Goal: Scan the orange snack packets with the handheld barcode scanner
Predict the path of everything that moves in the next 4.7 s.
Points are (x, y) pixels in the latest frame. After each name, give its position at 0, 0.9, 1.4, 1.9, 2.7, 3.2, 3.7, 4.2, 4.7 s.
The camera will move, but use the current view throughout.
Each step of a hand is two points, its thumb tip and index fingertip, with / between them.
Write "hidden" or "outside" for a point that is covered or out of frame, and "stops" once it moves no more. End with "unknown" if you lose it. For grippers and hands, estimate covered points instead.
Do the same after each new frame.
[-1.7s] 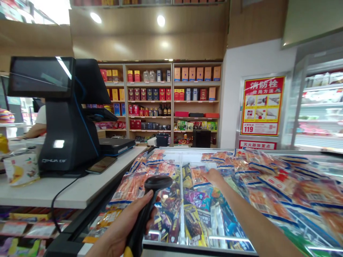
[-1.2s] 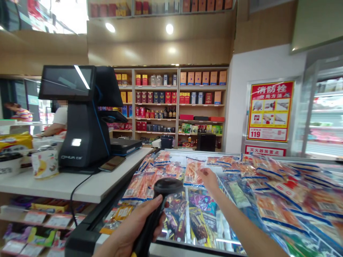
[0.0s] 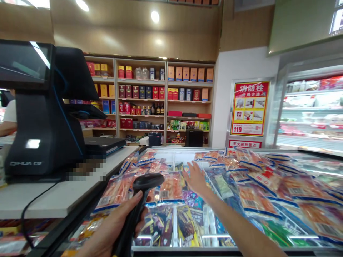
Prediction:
black and yellow barcode scanner: (135, 211) (168, 221) (160, 218) (113, 211) (111, 211) (157, 182) (157, 186) (142, 185) (137, 180)
orange snack packet: hidden (225, 193) (202, 167) (172, 161) (161, 169) hidden hidden hidden hidden
orange snack packet: hidden hidden hidden hidden (199, 156) (204, 155) (195, 154) (179, 153) (169, 151)
left hand: (143, 195)/(146, 206) (176, 198)/(181, 209) (169, 196)/(173, 210) (126, 189)/(128, 200) (121, 194)/(125, 202) (163, 168)/(166, 176) (165, 168)/(167, 180) (150, 166)/(154, 178) (143, 162)/(148, 173)
right hand: (185, 172)/(188, 164) (224, 183)/(227, 185) (211, 162)/(211, 158) (182, 157)/(178, 153) (169, 155)/(170, 152) (214, 153)/(215, 157) unknown

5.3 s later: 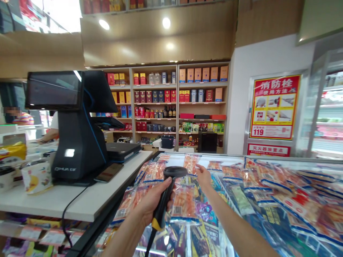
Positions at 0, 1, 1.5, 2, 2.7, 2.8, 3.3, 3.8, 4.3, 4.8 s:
black and yellow barcode scanner: (166, 195) (163, 187) (174, 184) (166, 210) (170, 213) (169, 210) (147, 198) (166, 203) (181, 197) (176, 213)
orange snack packet: (190, 165) (190, 174) (190, 174) hidden hidden hidden hidden hidden hidden hidden
orange snack packet: (215, 166) (215, 165) (213, 167) (216, 181) (205, 171) (204, 170) (182, 167) stops
orange snack packet: hidden hidden hidden (233, 172) (233, 172) (233, 172) (233, 172) (233, 172) (233, 171) (220, 181)
left hand: (170, 177)/(173, 188) (166, 175)/(169, 190) (179, 167)/(183, 179) (170, 190)/(178, 200) (176, 193)/(182, 203) (174, 191)/(180, 201) (154, 182)/(157, 191) (172, 185)/(175, 195) (186, 182)/(190, 192) (182, 193)/(188, 202)
right hand: (197, 169)/(196, 165) (219, 169)/(216, 165) (220, 175)/(215, 174) (219, 181)/(225, 187) (212, 175)/(210, 176) (210, 174)/(208, 175) (191, 166)/(189, 167) (216, 173)/(216, 171) (231, 179)/(225, 173) (223, 183)/(226, 185)

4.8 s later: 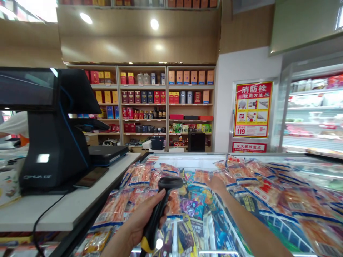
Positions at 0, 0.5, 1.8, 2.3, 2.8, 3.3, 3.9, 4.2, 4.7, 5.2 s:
black and yellow barcode scanner: (159, 209) (154, 210) (145, 207) (176, 212) (163, 207) (163, 208) (147, 200) (151, 200) (162, 206) (160, 214)
orange snack packet: (203, 178) (193, 168) (173, 179) hidden hidden hidden hidden hidden hidden hidden
orange snack packet: hidden hidden hidden (242, 178) (223, 170) (194, 171) (178, 171) stops
orange snack packet: hidden hidden hidden hidden hidden (221, 178) (221, 178) (221, 178) (221, 182) (211, 177)
left hand: (165, 190)/(171, 198) (160, 191)/(167, 200) (150, 188)/(156, 197) (182, 194)/(187, 203) (170, 189)/(176, 198) (168, 188)/(174, 198) (154, 183)/(157, 193) (158, 183)/(161, 193) (168, 188)/(174, 197) (167, 195)/(173, 205)
right hand: (206, 179)/(210, 181) (200, 173)/(200, 171) (190, 175)/(191, 170) (250, 189)/(253, 184) (231, 172)/(231, 172) (202, 175)/(201, 176) (186, 173)/(186, 169) (189, 171)/(190, 166) (221, 179)/(229, 180) (218, 176)/(219, 173)

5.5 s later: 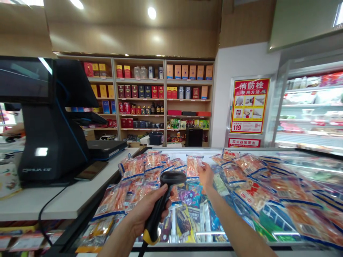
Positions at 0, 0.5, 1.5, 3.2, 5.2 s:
black and yellow barcode scanner: (161, 202) (154, 197) (179, 209) (159, 204) (171, 198)
orange snack packet: (194, 167) (189, 169) (180, 167) (180, 167) hidden
orange snack packet: (234, 175) (234, 175) (234, 175) (203, 164) (183, 164)
left hand: (166, 184)/(172, 195) (159, 181)/(165, 188) (186, 189)/(190, 199) (164, 186)/(171, 196) (178, 181)/(181, 190)
right hand: (200, 166)/(202, 162) (195, 169)/(197, 164) (249, 193)/(252, 185) (204, 164)/(204, 164) unknown

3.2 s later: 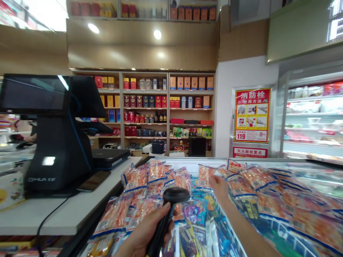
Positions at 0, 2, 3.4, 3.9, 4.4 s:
black and yellow barcode scanner: (163, 221) (175, 214) (168, 212) (170, 206) (169, 215)
orange snack packet: (208, 176) (188, 176) hidden hidden hidden
orange snack packet: hidden hidden (205, 179) (195, 175) (194, 175)
left hand: (169, 201)/(175, 212) (183, 195)/(187, 206) (174, 195)/(179, 202) (176, 192)/(179, 201) (176, 196)/(180, 207)

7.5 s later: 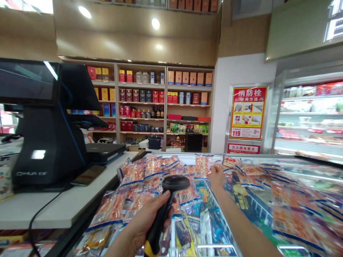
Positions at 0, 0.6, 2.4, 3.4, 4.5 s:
black and yellow barcode scanner: (162, 210) (141, 209) (171, 202) (166, 193) (178, 195)
orange snack packet: (204, 166) (176, 176) (190, 192) stops
orange snack packet: hidden hidden hidden (204, 164) (192, 162)
left hand: (169, 192)/(176, 200) (149, 188)/(155, 195) (177, 183)/(181, 194) (173, 176)/(176, 185) (184, 179)/(186, 189)
right hand: (213, 166)/(211, 167) (179, 173)/(181, 166) unknown

